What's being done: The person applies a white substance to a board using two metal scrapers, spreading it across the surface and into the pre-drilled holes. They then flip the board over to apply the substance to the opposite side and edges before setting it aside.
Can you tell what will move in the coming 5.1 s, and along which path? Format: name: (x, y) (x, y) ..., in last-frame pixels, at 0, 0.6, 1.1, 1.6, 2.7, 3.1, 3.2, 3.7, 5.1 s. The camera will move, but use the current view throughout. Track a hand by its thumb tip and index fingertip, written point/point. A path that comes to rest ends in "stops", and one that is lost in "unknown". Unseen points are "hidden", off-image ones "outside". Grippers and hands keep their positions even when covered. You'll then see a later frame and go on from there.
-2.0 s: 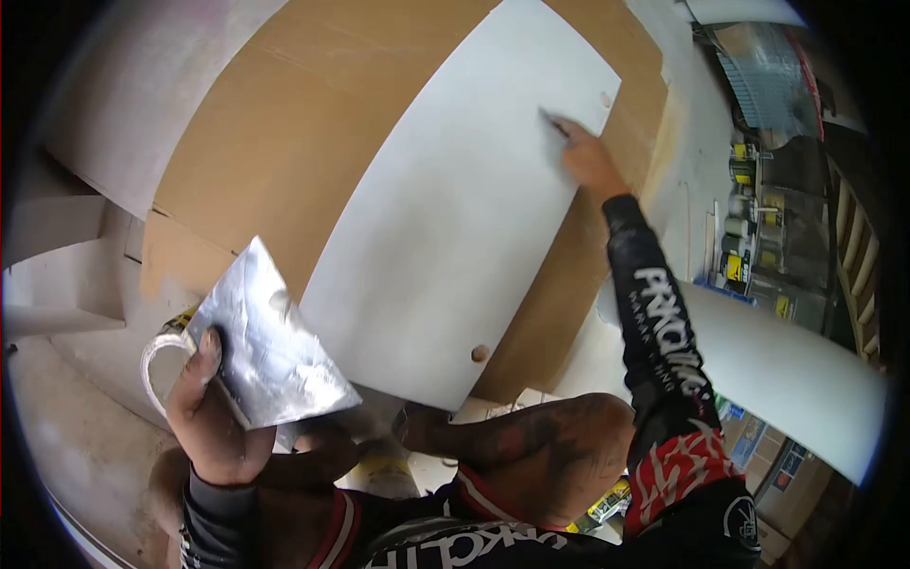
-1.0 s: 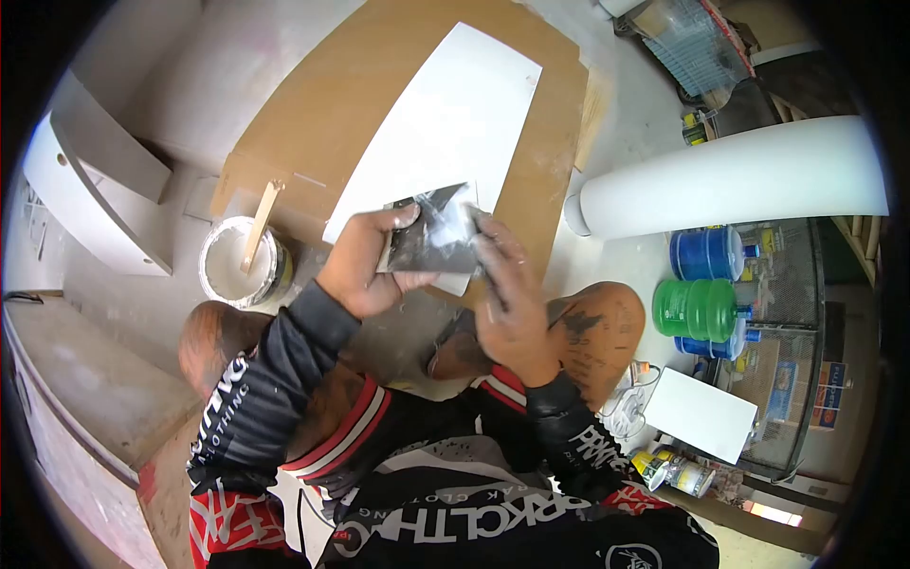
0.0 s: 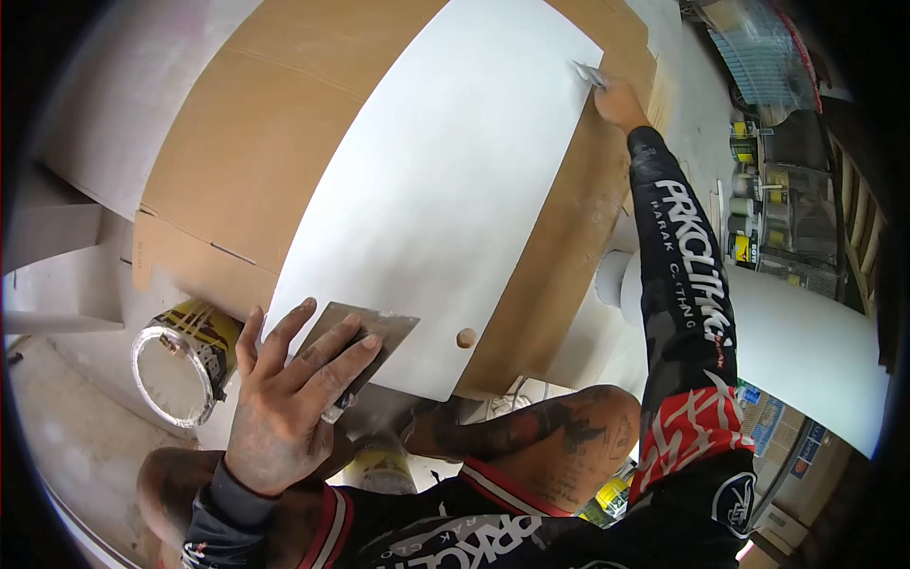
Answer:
metal scraper blade: (363, 346) (352, 342) (279, 374) (367, 448) (349, 485) (349, 505) (347, 503) (349, 496) (369, 529)
metal scraper blade: (589, 74) (582, 74) (508, 234) (513, 443) (448, 376) (457, 373) (452, 374) (469, 388) (485, 372)
left hand: (318, 404)/(372, 340) (325, 405)/(356, 335) (244, 391)/(270, 384) (348, 458)/(349, 415) (311, 484)/(347, 483) (322, 502)/(356, 505) (319, 499)/(352, 502) (332, 503)/(356, 487) (326, 547)/(341, 519)
right hand: (597, 90)/(587, 72) (592, 88)/(580, 72) (522, 256)/(507, 226) (520, 461)/(507, 440) (463, 397)/(454, 374) (470, 400)/(459, 372) (467, 396)/(458, 370) (480, 409)/(468, 386) (493, 387)/(493, 376)

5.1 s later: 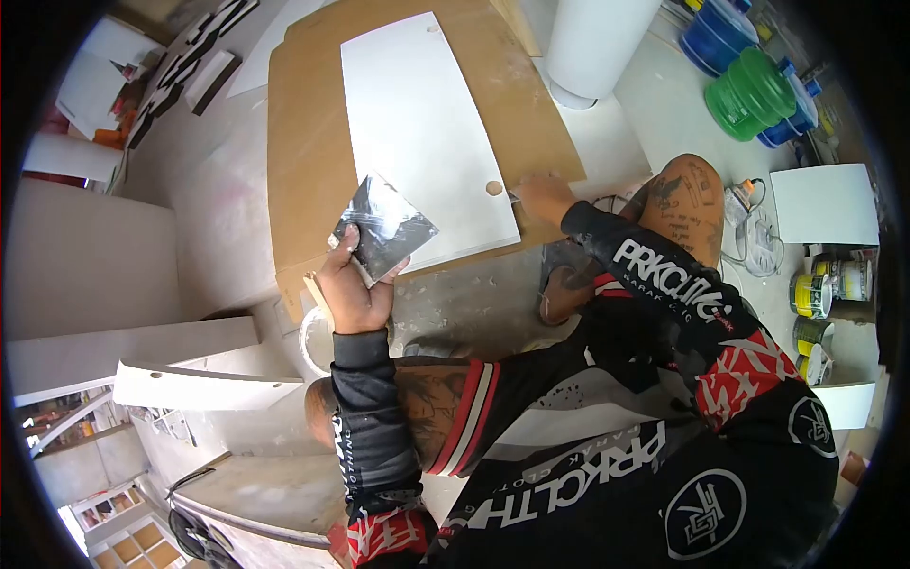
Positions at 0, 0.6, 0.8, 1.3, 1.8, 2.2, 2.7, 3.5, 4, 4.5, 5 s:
metal scraper blade: (384, 228) (429, 229) (364, 183) (419, 198) (400, 187) (396, 183) (389, 173) (368, 154) (373, 165) (362, 159) (364, 158)
metal scraper blade: (515, 195) (474, 207) (512, 213) (445, 31) (434, 26) (433, 26) (436, 43) (440, 132) (415, 7) (425, 13) (423, 12)
left hand: (350, 231)/(357, 215) (398, 226)/(411, 211) (353, 218)/(356, 187) (418, 235)/(425, 185) (409, 212)/(400, 175) (405, 211)/(394, 171) (387, 206)/(382, 163) (334, 164)/(355, 153) (374, 201)/(371, 153) (356, 164)/(363, 161) (359, 162)/(365, 161)
right hand: (527, 199)/(526, 195) (536, 240)/(471, 206) (540, 224)/(508, 207) (459, 24)/(452, 22) (442, 25)/(435, 24) (444, 24)/(436, 23) (444, 44)/(433, 43) (474, 140)/(435, 132) outside/(420, 0) (432, 14)/(421, 11) (428, 13)/(420, 10)

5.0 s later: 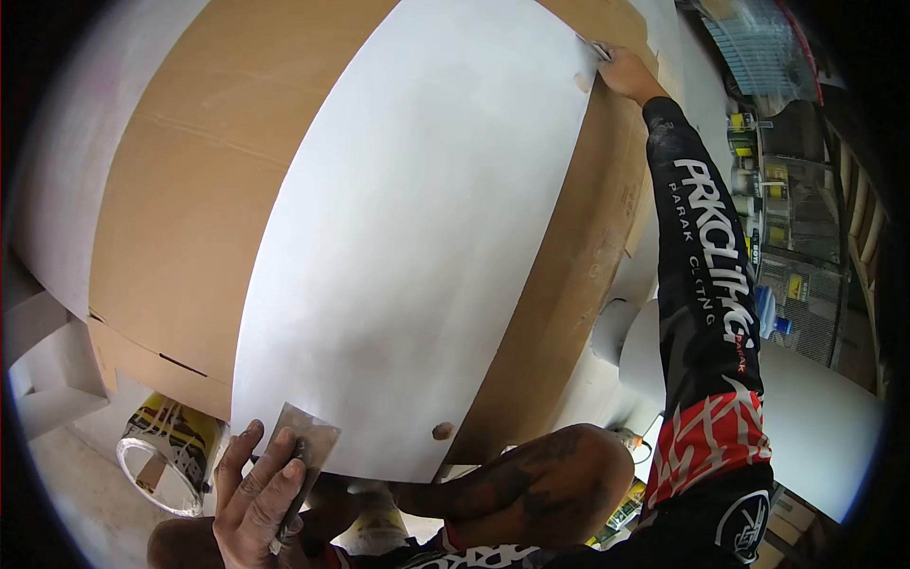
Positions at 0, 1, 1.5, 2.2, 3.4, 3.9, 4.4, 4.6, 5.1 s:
metal scraper blade: (301, 455) (302, 456) (278, 413) (196, 471) (198, 421) (214, 473) (251, 535) (191, 568) (182, 565)
metal scraper blade: (596, 48) (599, 51) (642, 60) (604, 51) (425, 486) (398, 503) (298, 548) (244, 496) (244, 462)
left hand: (301, 520)/(300, 459) (306, 516)/(305, 458) (194, 479)/(211, 428) (136, 516)/(142, 455) unknown
right hand: (602, 59)/(595, 41) (610, 66)/(596, 47) (674, 101)/(665, 48) (605, 65)/(604, 43) (447, 540)/(437, 532) outside outside outside (255, 560)/(245, 548)

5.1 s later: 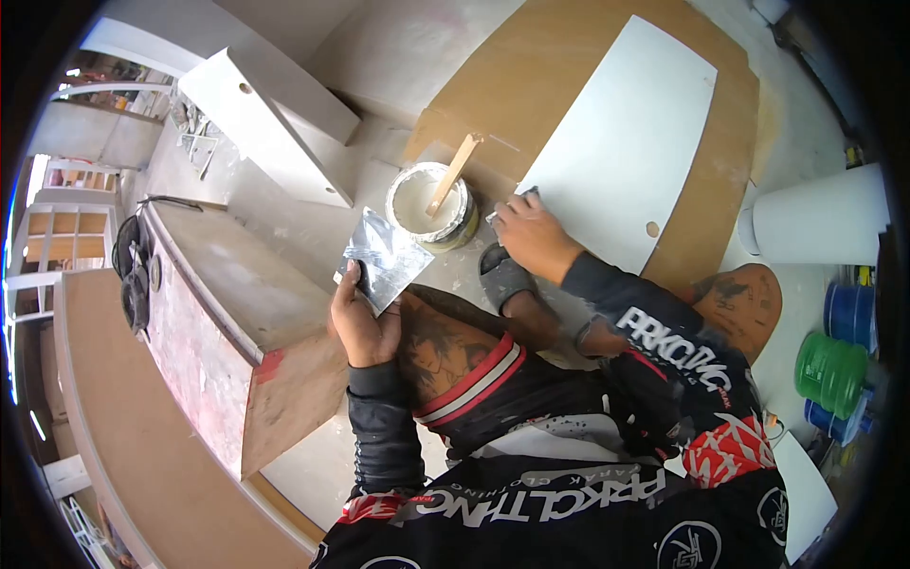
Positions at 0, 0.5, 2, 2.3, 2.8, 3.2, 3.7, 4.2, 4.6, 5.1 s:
metal scraper blade: (384, 260) (520, 225) (679, 273) stops
metal scraper blade: (518, 203) (578, 243) (677, 283) stops
white board with drilled holes: (628, 139) (628, 139) (634, 128) (665, 109) outside outside (732, 1) stops
left hand: (350, 263)/(362, 252) (534, 240)/(531, 233) (501, 166)/(510, 171) (527, 80)/(552, 84) unknown
right hand: (505, 231)/(504, 220) (605, 247)/(596, 238) (667, 265)/(656, 264) (777, 255)/(768, 244) unknown

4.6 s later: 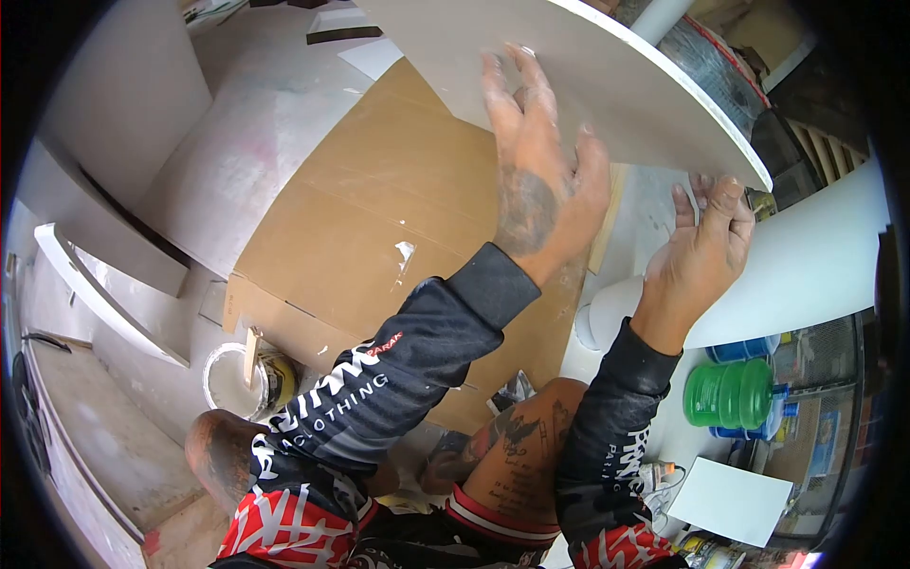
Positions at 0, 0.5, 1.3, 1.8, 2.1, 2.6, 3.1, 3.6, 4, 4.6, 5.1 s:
white board with drilled holes: (569, 83) (559, 79) (479, 77) (416, 82) (480, 66) (526, 63) (587, 90) (521, 137) (485, 197) (449, 220) (424, 213)
left hand: (584, 135)/(511, 52) (567, 136)/(516, 52) (369, 286)/(341, 274) (268, 106)/(215, 143) (252, 69)/(190, 117) (295, 25)/(220, 72) outside/(278, 18) (338, 41)/(291, 24) (286, 197)/(304, 178) (199, 257)/(249, 209) (179, 248)/(230, 214)
right hand: (734, 180)/(715, 193) (734, 180)/(715, 189) (709, 176)/(707, 163) (608, 146)/(636, 117) (643, 129)/(662, 128) (679, 145)/(665, 156) (710, 195)/(656, 180) (602, 201)/(548, 185) (596, 207)/(552, 181) (568, 223)/(518, 205) (554, 182)/(532, 173)

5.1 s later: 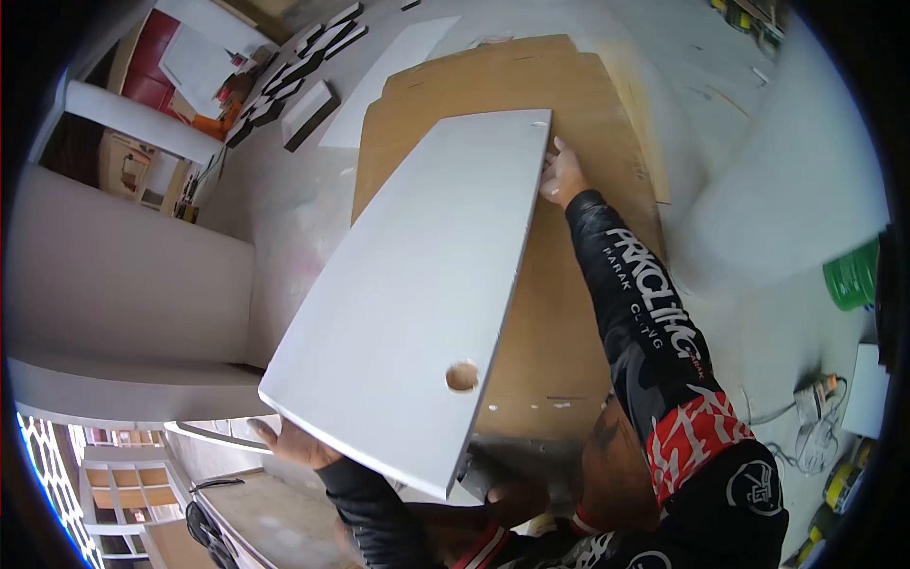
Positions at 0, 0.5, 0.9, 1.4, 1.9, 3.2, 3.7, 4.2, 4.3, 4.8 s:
white board with drilled holes: (427, 277) (430, 316) (419, 333) (322, 488) outside (282, 562) (277, 554) (280, 561) stops
left hand: (250, 421)/(276, 375) (272, 430)/(295, 387) (253, 453)/(265, 413) unknown
right hand: (558, 137)/(533, 142) (554, 142)/(536, 130) (532, 129)/(526, 131) (376, 211)/(363, 234) (275, 549)/(272, 542) (374, 525)/(378, 521) (340, 521)/(345, 507) outside outside/(325, 568) outside

